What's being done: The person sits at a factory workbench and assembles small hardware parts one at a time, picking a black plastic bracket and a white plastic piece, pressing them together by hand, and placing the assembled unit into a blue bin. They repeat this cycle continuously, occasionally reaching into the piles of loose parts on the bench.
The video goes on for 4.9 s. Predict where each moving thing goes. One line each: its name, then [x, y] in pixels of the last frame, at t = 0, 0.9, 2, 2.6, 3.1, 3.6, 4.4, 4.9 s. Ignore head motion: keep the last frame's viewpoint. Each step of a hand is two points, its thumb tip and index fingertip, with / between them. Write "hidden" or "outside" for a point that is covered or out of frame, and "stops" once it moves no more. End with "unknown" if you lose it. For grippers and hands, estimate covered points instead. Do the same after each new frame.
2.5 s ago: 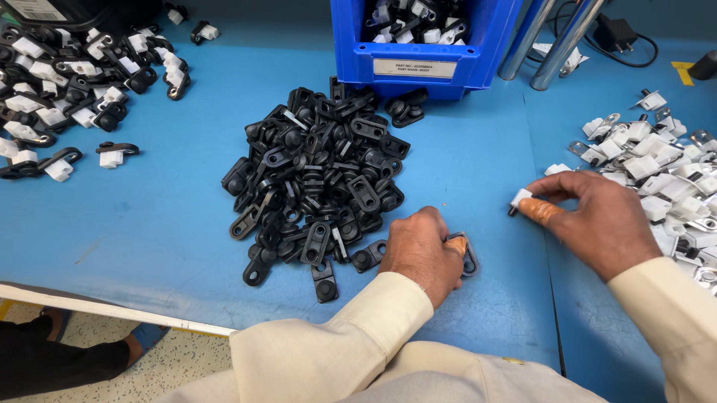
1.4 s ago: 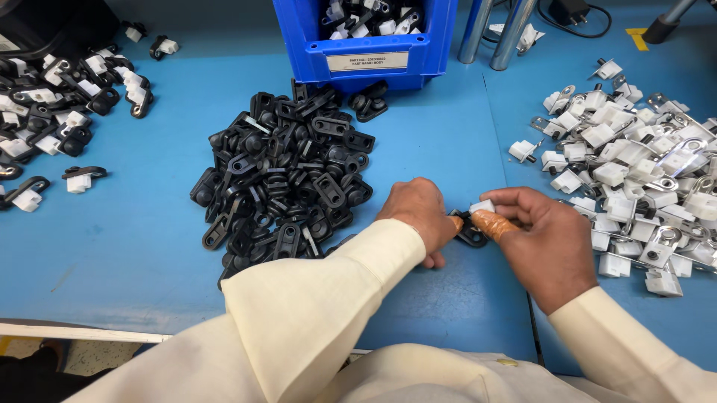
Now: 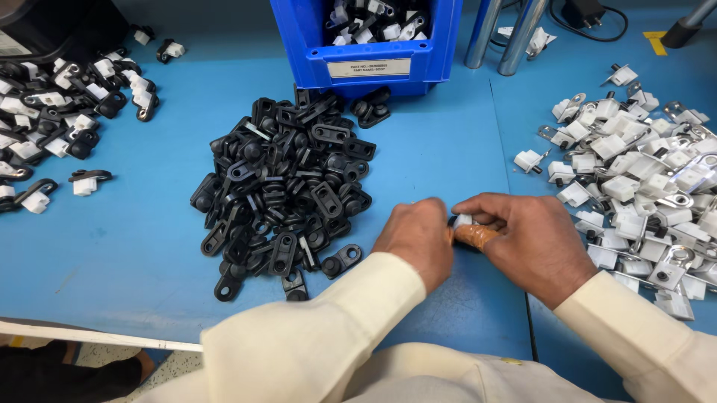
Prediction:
black plastic bracket: [456, 227] [458, 232] [460, 236] [455, 237] [457, 236] [455, 228] [455, 210] [456, 208]
white plastic piece with metal tab: [463, 222] [460, 217] [462, 215] [457, 218] [464, 217] [468, 218] [467, 206] [467, 204]
left hand: [449, 239]/[438, 239] [451, 250]/[446, 252] [454, 241]/[446, 249] [434, 232]/[445, 235] [455, 239]/[443, 239] [459, 242]/[462, 216] [465, 236]/[456, 197] [470, 226]/[454, 195]
right hand: [460, 232]/[462, 203] [465, 223]/[457, 207] [464, 223]/[461, 205] [472, 228]/[454, 206] [465, 227]/[459, 210] [471, 220]/[466, 213] [479, 233]/[482, 201] [520, 211]/[504, 204]

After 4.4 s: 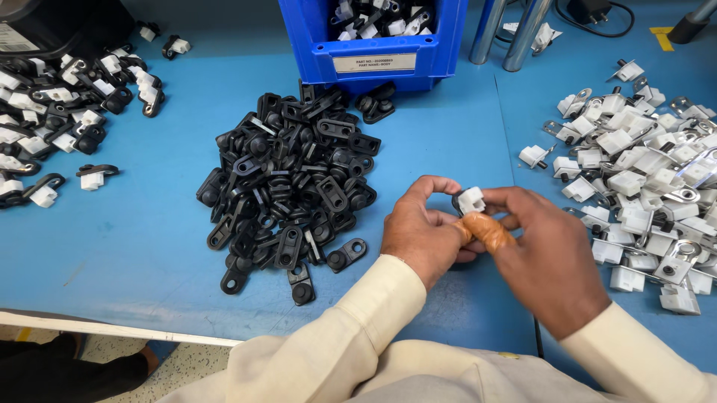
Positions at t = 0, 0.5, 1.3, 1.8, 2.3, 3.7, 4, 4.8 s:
black plastic bracket: [459, 206] [460, 204] [478, 210] [474, 209] [490, 209] [478, 209] [512, 215] [496, 208]
white plastic piece with metal tab: [472, 201] [471, 200] [483, 211] [479, 209] [498, 211] [490, 208] [511, 213] [500, 212]
left hand: [469, 232]/[461, 193] [475, 221]/[458, 191] [481, 231]/[477, 201] [482, 229]/[480, 198] [493, 237]/[490, 204] [502, 221]/[487, 209] [491, 213]/[490, 210] [493, 232]/[484, 213]
right hand: [483, 229]/[487, 197] [525, 207]/[508, 200] [507, 218]/[498, 213] [509, 231]/[495, 223] [524, 235]/[509, 224] [526, 203]/[510, 209] [549, 184]/[523, 203] [538, 217]/[516, 198]

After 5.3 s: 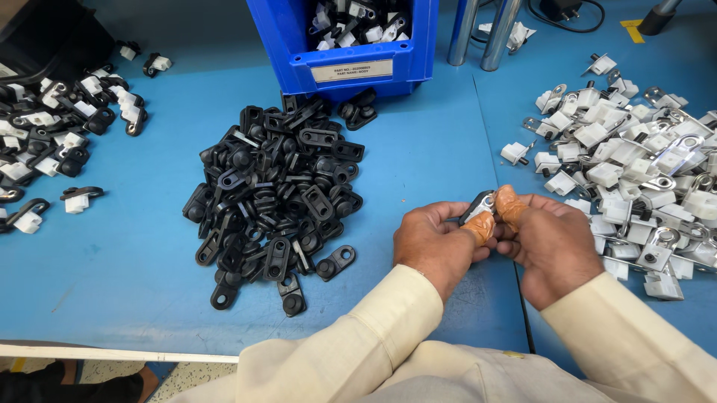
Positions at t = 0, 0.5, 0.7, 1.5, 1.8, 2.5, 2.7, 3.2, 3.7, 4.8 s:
white plastic piece with metal tab: [482, 208] [478, 205] [479, 203] [475, 218] [477, 220] [482, 214] [483, 212] [463, 205] [463, 206] [487, 223]
left hand: [478, 228]/[473, 209] [474, 228]/[479, 214] [473, 221]/[476, 211] [475, 233]/[467, 221] [479, 240]/[467, 225] [474, 230]/[475, 221] [494, 224]/[481, 219] [460, 215]/[468, 217] [452, 222]/[463, 214] [498, 239]/[466, 206]
right hand: [506, 202]/[496, 208] [500, 208]/[491, 212] [509, 219]/[490, 209] [494, 197]/[489, 209] [490, 190]/[488, 209] [505, 228]/[489, 226] [510, 231]/[492, 227] [485, 241]/[477, 226] [489, 238]/[477, 227] [507, 216]/[495, 211]

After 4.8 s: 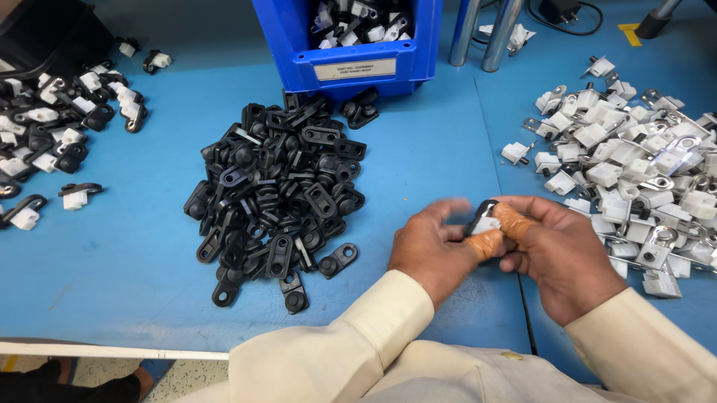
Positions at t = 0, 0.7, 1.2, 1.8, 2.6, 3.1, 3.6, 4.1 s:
black plastic bracket: [481, 216] outside hidden hidden hidden hidden hidden hidden
white plastic piece with metal tab: [486, 223] [391, 4] hidden hidden hidden hidden hidden hidden
left hand: [497, 238]/[466, 206] [420, 255]/[418, 249] [467, 136]/[458, 98] [501, 152]/[500, 149] [632, 150]/[639, 132] [687, 175]/[694, 162] [576, 180]/[581, 171] [442, 181]/[450, 181]
right hand: [506, 215]/[494, 211] outside/[447, 22] [484, 104]/[432, 132] [516, 139]/[485, 164] [685, 146]/[514, 112] outside/[529, 127] [640, 160]/[500, 181] [594, 240]/[444, 146]

